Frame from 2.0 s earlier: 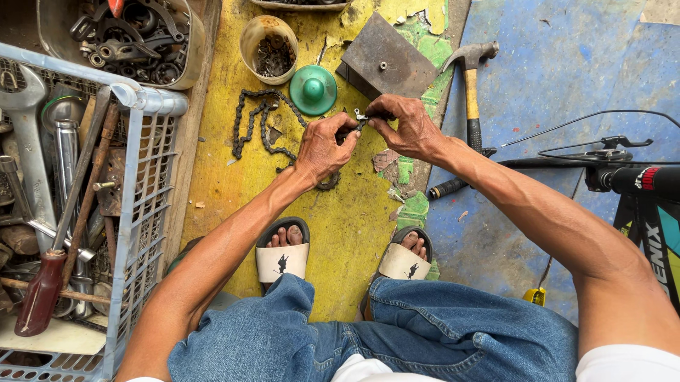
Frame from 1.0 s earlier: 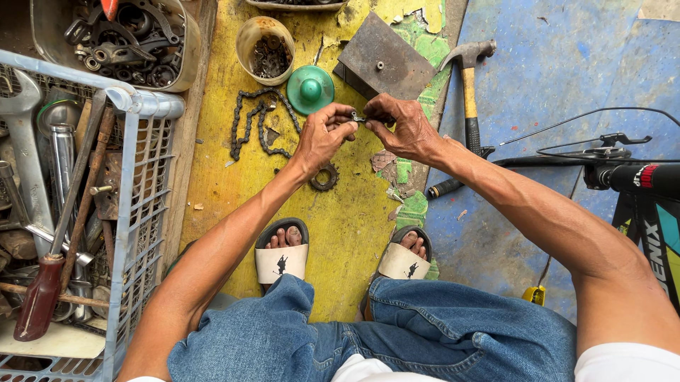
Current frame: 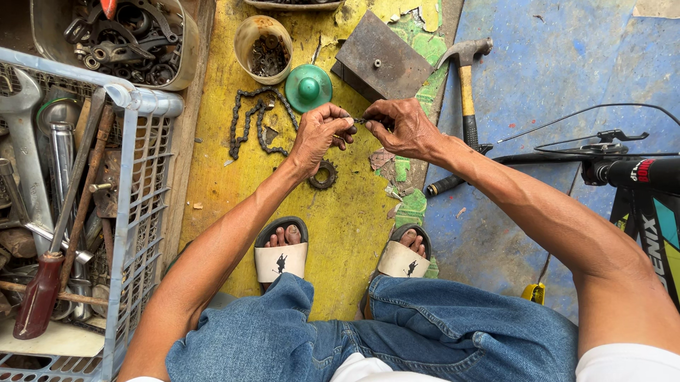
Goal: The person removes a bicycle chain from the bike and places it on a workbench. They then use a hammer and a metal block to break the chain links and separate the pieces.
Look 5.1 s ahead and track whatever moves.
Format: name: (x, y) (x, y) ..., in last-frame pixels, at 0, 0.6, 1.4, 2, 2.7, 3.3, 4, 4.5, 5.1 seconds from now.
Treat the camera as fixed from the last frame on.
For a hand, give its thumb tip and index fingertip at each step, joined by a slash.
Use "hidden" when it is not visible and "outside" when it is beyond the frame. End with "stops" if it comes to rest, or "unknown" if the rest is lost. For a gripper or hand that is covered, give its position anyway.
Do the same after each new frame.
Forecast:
short silver bicycle chain: (361, 120) (361, 121) (362, 122) (372, 96) (386, 59) (385, 62) (384, 62) stops
left hand: (350, 118)/(349, 119) (351, 118)/(351, 120) (348, 121)/(350, 119) (341, 70)/(336, 79) (374, 59)/(377, 53) (369, 61)/(374, 54) (375, 58)/(379, 51) (378, 59)/(385, 46) (378, 64)/(383, 53)
right hand: (365, 123)/(363, 114) (366, 123)/(367, 117) (369, 126)/(371, 118) (371, 77)/(367, 72) (389, 55)/(390, 46) (383, 59)/(387, 48) (381, 60)/(384, 53) (381, 59)/(383, 49) (372, 71)/(379, 52)

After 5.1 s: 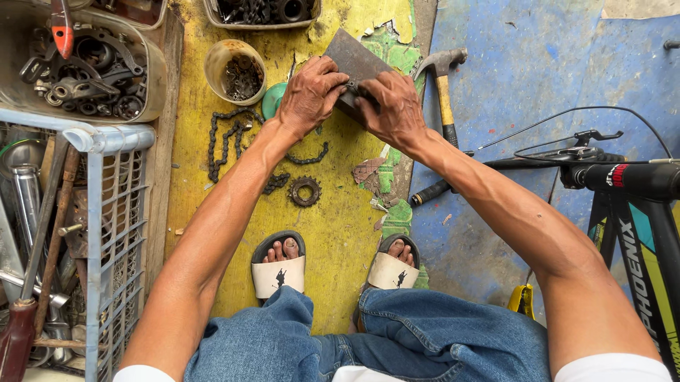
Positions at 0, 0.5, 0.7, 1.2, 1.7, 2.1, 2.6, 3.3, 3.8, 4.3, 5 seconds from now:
short silver bicycle chain: (354, 86) (351, 89) (352, 89) (381, 103) (380, 102) (376, 103) (373, 104) (378, 106) (372, 104) (343, 87) (345, 84)
claw hammer with yellow and black handle: (446, 109) (446, 109) (446, 109) (446, 109) (476, 87) (420, 111) (404, 114) (430, 99) (416, 86) (364, 81) (365, 77)
left hand: (352, 83)/(356, 71) (343, 76)/(346, 66) (344, 76)/(346, 67) (342, 75)/(346, 68) (342, 77)/(346, 68) (343, 76)/(347, 67) (346, 75)/(350, 69) (346, 78)/(349, 69) (348, 73)/(353, 66) (339, 65)/(347, 60) (315, 64)/(313, 62)
right hand: (345, 92)/(350, 73) (349, 94)/(350, 84) (350, 91)/(354, 79) (419, 113)/(446, 106) (467, 79)/(462, 94) (421, 126)/(424, 120) (406, 124)/(418, 129) (426, 112)/(435, 119) (389, 96)/(401, 89) (344, 86)/(350, 85) (341, 84)/(348, 82)

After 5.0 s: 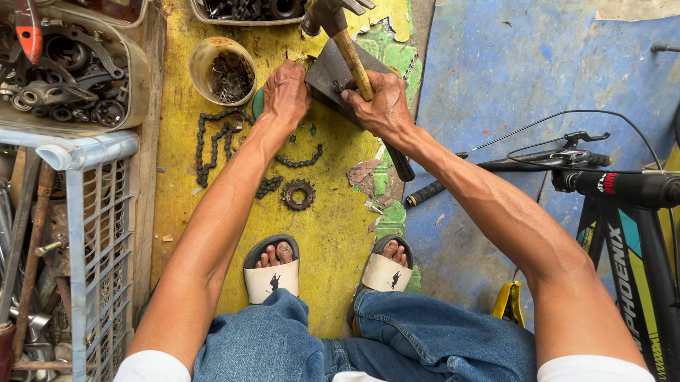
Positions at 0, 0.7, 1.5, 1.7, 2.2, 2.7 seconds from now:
short silver bicycle chain: (341, 87) (342, 92) (370, 107) stops
claw hammer with yellow and black handle: (362, 81) (363, 84) (394, 96) (395, 97) (398, 96) (409, 96)
metal punch: hidden (287, 52) (329, 74) (328, 74) (331, 72) (338, 77)
left hand: (309, 65)/(308, 63) (303, 48)/(298, 45) (348, 71)/(338, 66) (347, 72)/(336, 65) (347, 72)/(338, 61) (343, 81)/(340, 72)
right hand: (337, 86)/(344, 84) (341, 97)/(359, 90) (375, 110)/(386, 100) (376, 110)/(389, 100) (376, 106)/(393, 103) (392, 93)/(397, 95)

